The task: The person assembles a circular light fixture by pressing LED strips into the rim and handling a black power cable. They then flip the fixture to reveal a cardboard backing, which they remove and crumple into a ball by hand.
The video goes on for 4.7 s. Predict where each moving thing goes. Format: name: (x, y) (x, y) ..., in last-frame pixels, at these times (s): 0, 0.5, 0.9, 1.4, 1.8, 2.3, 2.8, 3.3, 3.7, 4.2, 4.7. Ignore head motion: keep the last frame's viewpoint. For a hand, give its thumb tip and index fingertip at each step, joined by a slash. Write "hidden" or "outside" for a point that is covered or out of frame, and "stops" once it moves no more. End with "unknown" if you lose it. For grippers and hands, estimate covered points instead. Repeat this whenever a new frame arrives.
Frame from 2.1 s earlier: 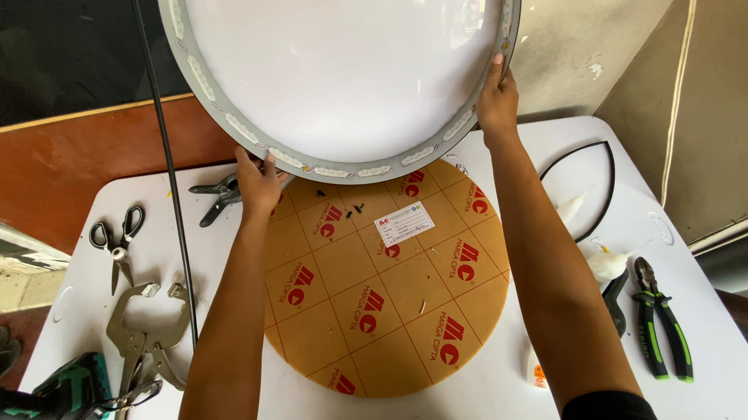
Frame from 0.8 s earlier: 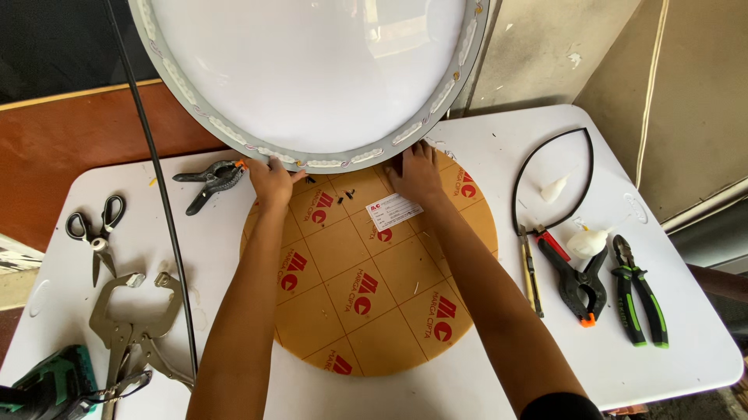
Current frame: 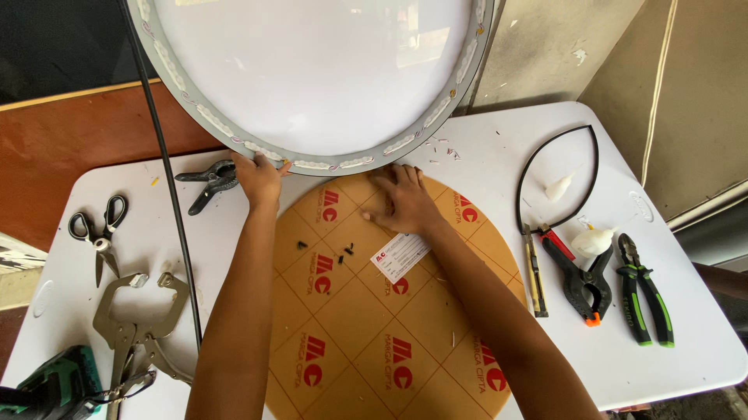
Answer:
round white light fixture with grey rim: (309, 61) (309, 71) (307, 82) (287, 86) (286, 88) (292, 84) (293, 76) (359, 65) (346, 66) stops
long black power cable: (166, 163) (166, 163) (166, 163) (166, 163) (166, 163) (166, 163) (166, 163) (166, 163) (166, 163) (166, 163) (190, 196)
left hand: (258, 152)/(235, 144) (262, 155)/(251, 155) (276, 165)/(259, 164) (254, 169)/(243, 162) (251, 166)/(226, 158) (245, 161)/(203, 151) (242, 158)/(199, 143) (248, 117)/(221, 97) (261, 126)/(226, 117) (273, 129)/(227, 131) (274, 167)/(228, 151)
right hand: (364, 218)/(373, 179) (361, 222)/(368, 182) (361, 220)/(367, 183) (362, 217)/(367, 183) (368, 214)/(375, 179) (366, 208)/(380, 175) (374, 185)/(395, 156) (388, 176)/(402, 154) (388, 178)/(397, 154) (246, 231)/(232, 198) (185, 215)/(197, 192)

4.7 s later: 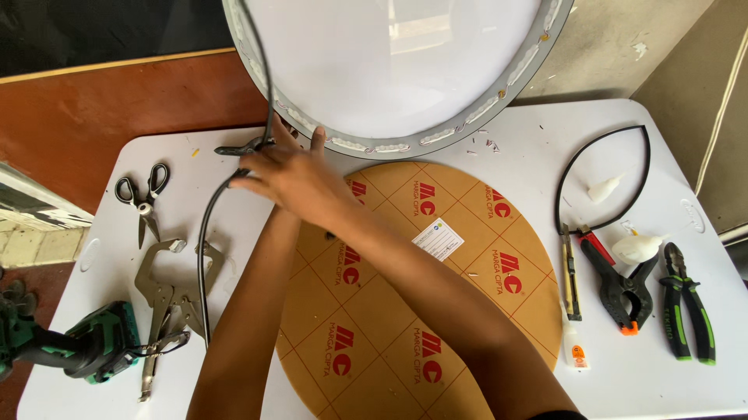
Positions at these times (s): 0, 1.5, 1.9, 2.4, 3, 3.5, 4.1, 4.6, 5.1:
round white light fixture with grey rim: (395, 55) (407, 37) (398, 49) (406, 48) stops
round panel covered in brown paper: (416, 291) (416, 291) (416, 291) (416, 291) (416, 291) (416, 291) (416, 291) (411, 304) (409, 269)
long black power cable: (243, 171) (345, 110) (401, 56) (509, 42) (477, 79) (478, 69) (497, 202) stops
left hand: (314, 151)/(271, 133) (395, 128)/(385, 142) (393, 149)/(374, 164) (323, 82)/(322, 89) (368, 139)/(364, 139) (383, 179)/(384, 178) (355, 206)/(341, 198) (359, 199)/(330, 197) (338, 150)/(314, 161)
right hand: (236, 190)/(247, 169) (330, 133)/(326, 110) (396, 82)/(389, 80) (474, 76)/(492, 56) (454, 134)/(463, 121) (403, 155)/(412, 157) (442, 205)/(454, 189) (438, 194)/(472, 183) (435, 144)/(477, 135)

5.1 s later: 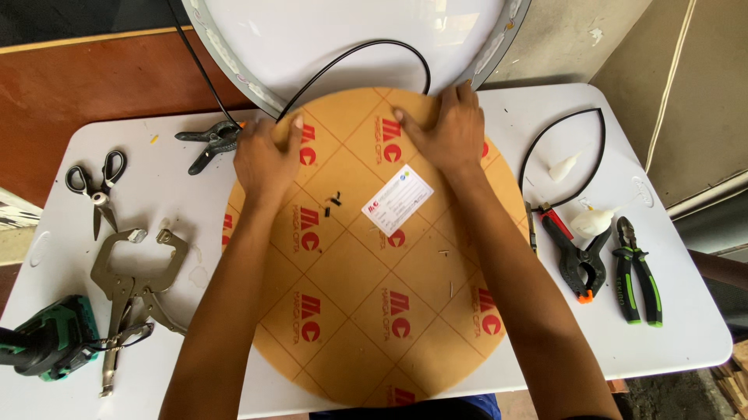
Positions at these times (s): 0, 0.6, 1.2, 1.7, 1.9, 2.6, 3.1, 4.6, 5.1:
round panel covered in brown paper: (374, 243) (372, 164) (361, 147) (402, 234) (359, 322) (384, 317) (385, 307) (400, 282) (402, 282)
small glue bottle with orange label: hidden hidden hidden outside outside outside hidden (528, 168) (519, 152)
left hand: (300, 125)/(276, 136) (264, 83)/(220, 107) (193, 101)/(154, 143) (101, 257)/(156, 233) (125, 324)/(183, 285) (226, 284)/(226, 263) (264, 266)/(235, 258) (297, 231)/(273, 225) (284, 223)/(271, 213)
right hand: (397, 118)/(438, 109) (313, 18)/outside outside (334, 263)/(482, 191) outside/(515, 406) outside (444, 263)/(460, 233) (520, 175)/(519, 166) (500, 169)/(520, 141)

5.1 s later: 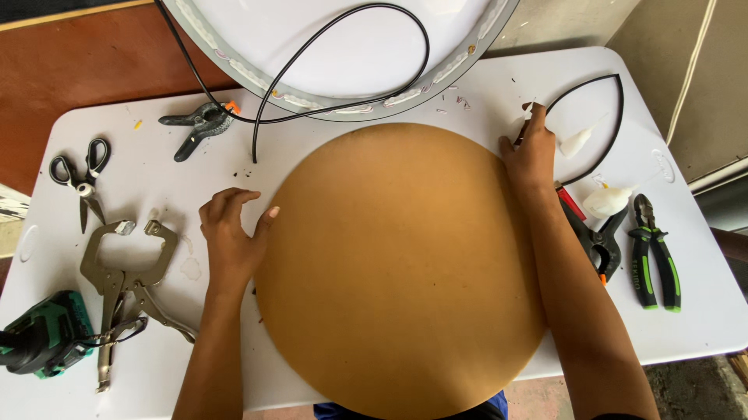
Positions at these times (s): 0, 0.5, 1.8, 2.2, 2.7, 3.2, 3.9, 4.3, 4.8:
left hand: (273, 207)/(259, 197) (340, 207)/(336, 207) (382, 166)/(373, 162) (381, 165)/(374, 162) (382, 165)/(374, 162) (374, 182)/(363, 159) stops
right hand: (504, 143)/(527, 111) (435, 146)/(448, 120) (390, 130)/(387, 128) (389, 130)/(387, 127) (389, 128)/(387, 127) (374, 142)/(373, 140) stops

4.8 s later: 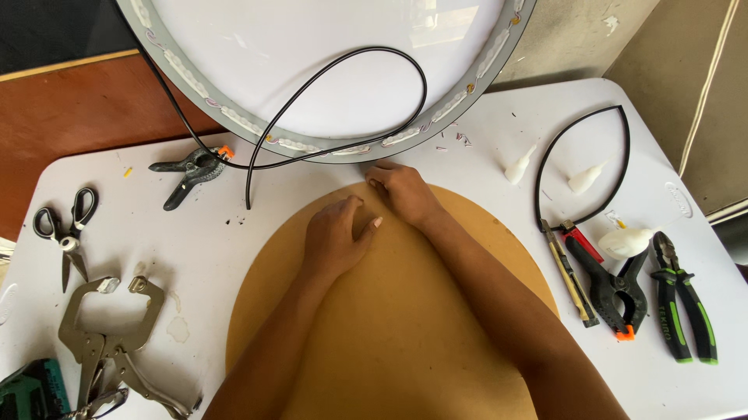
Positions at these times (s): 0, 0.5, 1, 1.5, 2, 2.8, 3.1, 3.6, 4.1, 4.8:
left hand: (375, 223)/(361, 205) (375, 222)/(362, 204) (375, 222)/(362, 204) (374, 221)/(363, 202) (373, 223)/(360, 206) (374, 222)/(362, 204) (374, 222)/(361, 205) (374, 222)/(363, 203) (391, 203)/(384, 168) (392, 200)/(382, 176)
right hand: (373, 183)/(369, 185) (371, 179)/(364, 180) (374, 180)/(368, 181) (375, 183)/(368, 182) (371, 183)/(369, 176) (381, 189)/(375, 180) (378, 184)/(373, 181) (383, 181)/(376, 179) (383, 198)/(382, 181) (385, 183)/(389, 186)

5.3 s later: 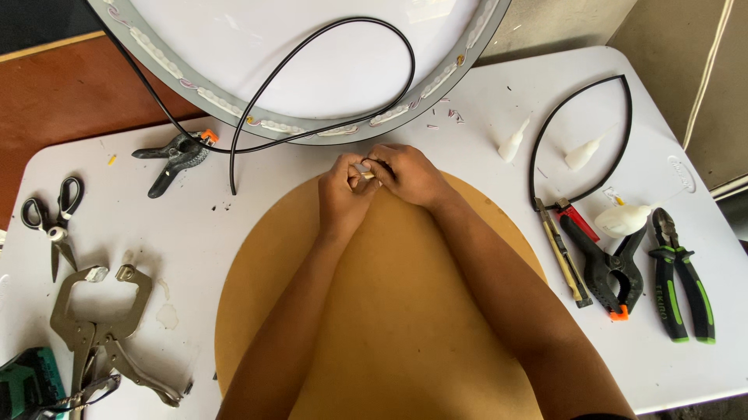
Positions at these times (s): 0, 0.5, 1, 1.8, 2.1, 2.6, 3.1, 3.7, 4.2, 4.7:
round panel covered in brown paper: (383, 313) (380, 317) (385, 319) (385, 320) (386, 317) (386, 319) (385, 323) (376, 322) (368, 309) (364, 305)
left hand: (376, 182)/(362, 165) (380, 186)/(374, 179) (379, 176)/(373, 182) (386, 175)/(389, 182) (408, 190)/(409, 166) (403, 180)/(405, 188) (396, 178)/(396, 190) (346, 182)/(351, 193) (361, 188)/(345, 162) (337, 180)/(345, 175)
right hand: (367, 164)/(373, 169) (377, 167)/(383, 172) (407, 172)/(407, 170) (421, 176)/(420, 174) (418, 176)/(421, 177) (412, 187)/(418, 191) (425, 195)/(427, 194) (385, 182)/(383, 184) (352, 181)/(354, 178) (347, 181)/(351, 178)

